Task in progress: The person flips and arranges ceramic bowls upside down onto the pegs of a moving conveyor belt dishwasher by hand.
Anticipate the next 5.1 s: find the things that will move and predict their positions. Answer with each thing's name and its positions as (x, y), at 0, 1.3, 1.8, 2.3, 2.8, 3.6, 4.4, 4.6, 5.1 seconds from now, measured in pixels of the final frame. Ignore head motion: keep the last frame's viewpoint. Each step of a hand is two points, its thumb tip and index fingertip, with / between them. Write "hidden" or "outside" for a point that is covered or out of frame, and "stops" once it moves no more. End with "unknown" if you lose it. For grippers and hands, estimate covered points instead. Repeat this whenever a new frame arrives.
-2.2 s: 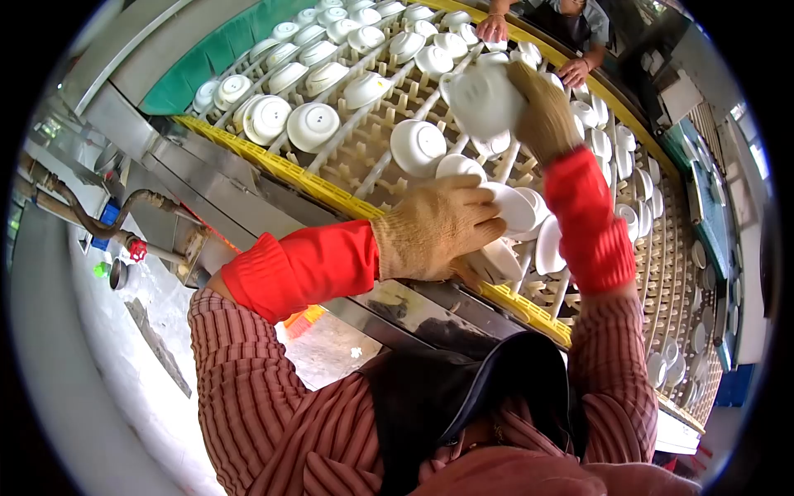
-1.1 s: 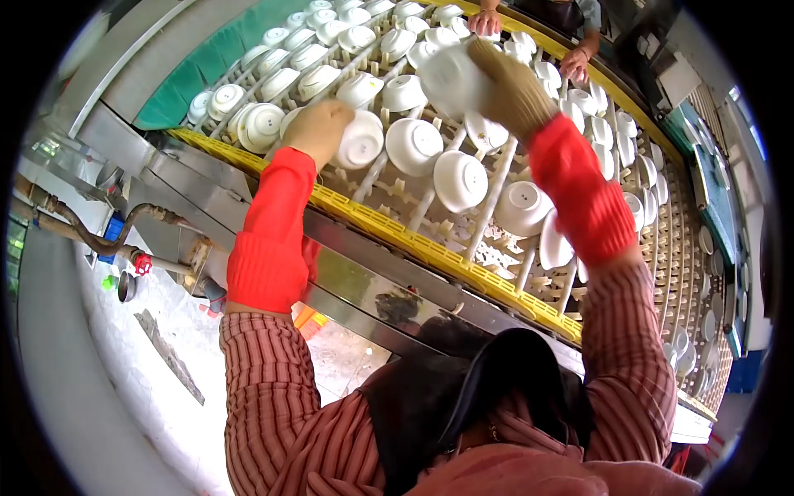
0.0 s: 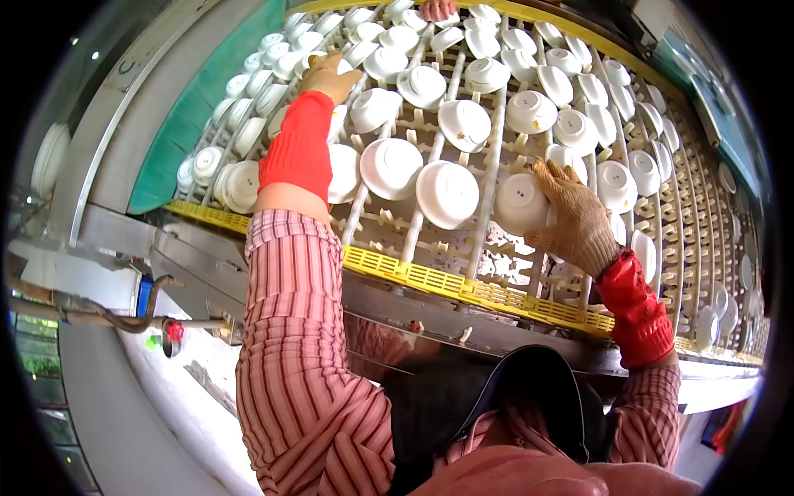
white ceramic bowl: (706, 327) (706, 327) (706, 327) (706, 327) (706, 326) (703, 319) (679, 294) stops
left hand: (356, 69)/(334, 55) (396, 267)/(387, 244) (369, 215)/(363, 208) (554, 270)/(546, 260) (711, 345)/(722, 317) (708, 310)/(719, 301) (683, 303)/(686, 259) (689, 294)/(696, 266) (673, 279)/(683, 267)
right hand: (538, 232)/(544, 162) (599, 241)/(578, 219) (649, 276)/(649, 262) (685, 331)/(695, 308) (714, 324)/(714, 318) (718, 314)/(712, 313) (725, 318)/(720, 317) stops

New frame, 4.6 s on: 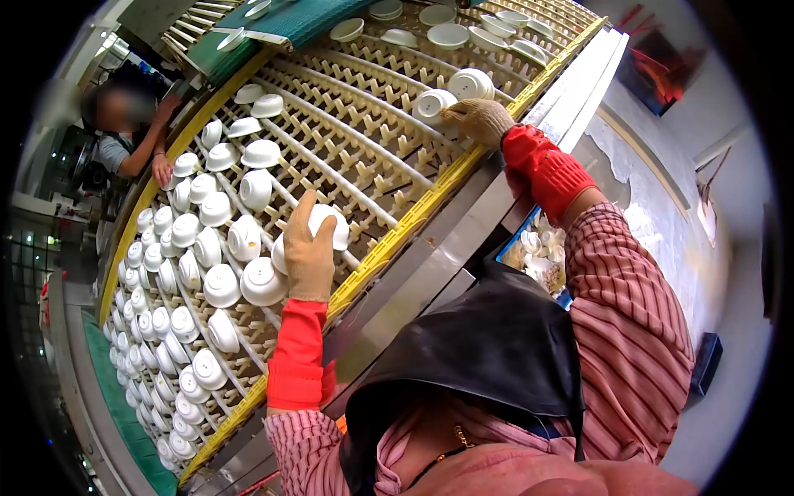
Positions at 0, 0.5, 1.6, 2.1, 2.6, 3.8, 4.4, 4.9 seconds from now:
white ceramic bowl: hidden hidden (512, 42) (476, 111) (478, 109) (468, 94) (255, 295) (260, 339)
white ceramic bowl: hidden hidden (484, 39) (482, 41) (421, 62) (305, 186) stops
white ceramic bowl: hidden hidden (486, 36) (486, 36) (486, 36) hidden hidden (266, 161)
left hand: (329, 219)/(309, 195) (315, 228)/(311, 208) (393, 158)/(364, 152) (477, 106)/(466, 104) (498, 132)/(478, 126) (503, 115)/(472, 122) (241, 287)/(228, 293) (239, 317)/(232, 335)
right hand: (443, 115)/(453, 117) (446, 113)/(448, 114) (511, 41)/(512, 28) (482, 32)/(489, 27) (424, 49)/(411, 50) (460, 49)/(457, 33) (460, 54)/(449, 43) (261, 133)/(255, 142)

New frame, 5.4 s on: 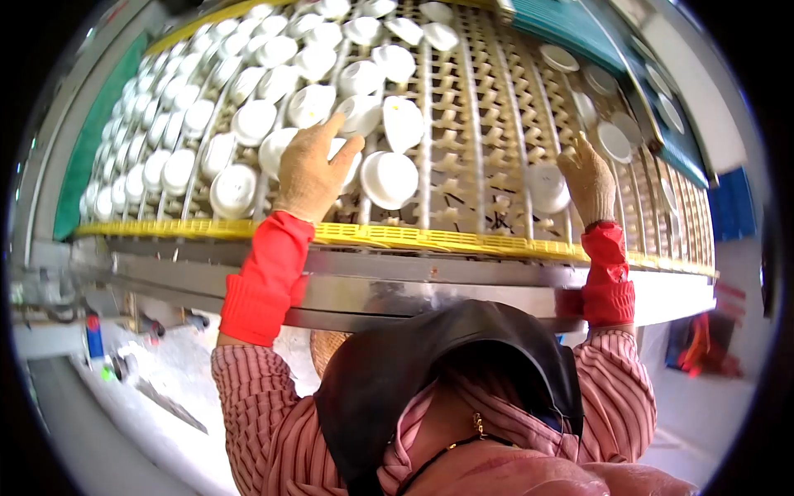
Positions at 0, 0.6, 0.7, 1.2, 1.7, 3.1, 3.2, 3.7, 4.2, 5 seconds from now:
white ceramic bowl: (402, 122) (375, 78) (364, 108) (356, 112) stops
white ceramic bowl: (357, 115) (435, 111) (435, 111) (456, 105) (412, 103) (404, 108) stops
white ceramic bowl: (614, 141) (614, 141) (615, 140) (564, 104) (454, 74) stops
white ceramic bowl: hidden hidden hidden hidden hidden (486, 126) (490, 126) (482, 118) (471, 116) (464, 121)
left hand: (359, 139)/(339, 119) (385, 100)/(378, 92) (382, 122)/(374, 104) (484, 157)/(488, 124) (444, 137)/(430, 109) (497, 168)/(475, 167) (495, 163)/(469, 166) (478, 146)/(466, 147) (476, 143)/(461, 146) (463, 110)/(461, 110)
right hand: (558, 156)/(575, 134) (587, 157)/(594, 141) (599, 148)/(610, 134) (569, 99)/(572, 96) (579, 94)/(586, 90) (544, 66)/(549, 63) (545, 68)/(549, 65) (588, 88)/(597, 86) (578, 78)/(586, 76) (591, 88)/(585, 81)

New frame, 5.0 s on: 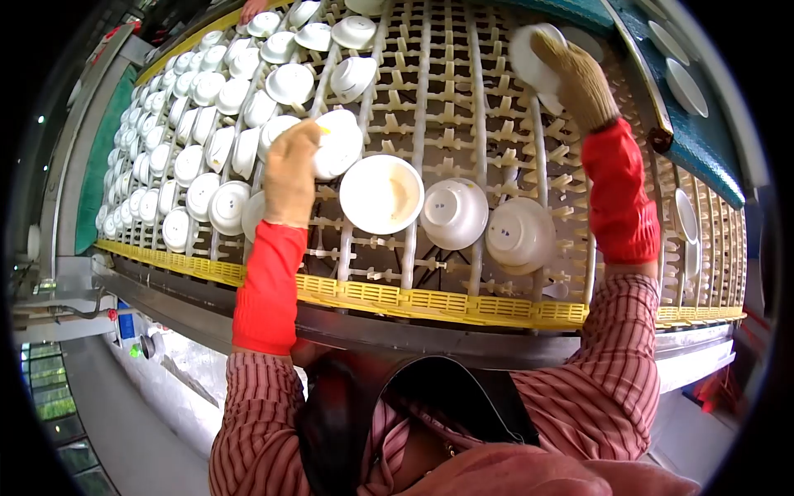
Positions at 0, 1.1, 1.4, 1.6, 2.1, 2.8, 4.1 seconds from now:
stained white ceramic bowl: (381, 193) (385, 209) (367, 133) (375, 141) (373, 139) (373, 149) (345, 159)
white ceramic bowl: (537, 56) (406, 86) stops
left hand: (309, 139)/(320, 134) (361, 185)/(379, 163) (365, 154)/(372, 134) (406, 198)/(405, 191) (408, 195)/(404, 192) (411, 200)/(402, 200) (457, 310)/(432, 286)
right hand: (527, 53)/(530, 46) (572, 53)/(577, 51) (580, 55)/(584, 53) (582, 57)/(586, 55) (574, 50)/(582, 53) (640, 177)/(649, 174) (670, 84)/(677, 89)

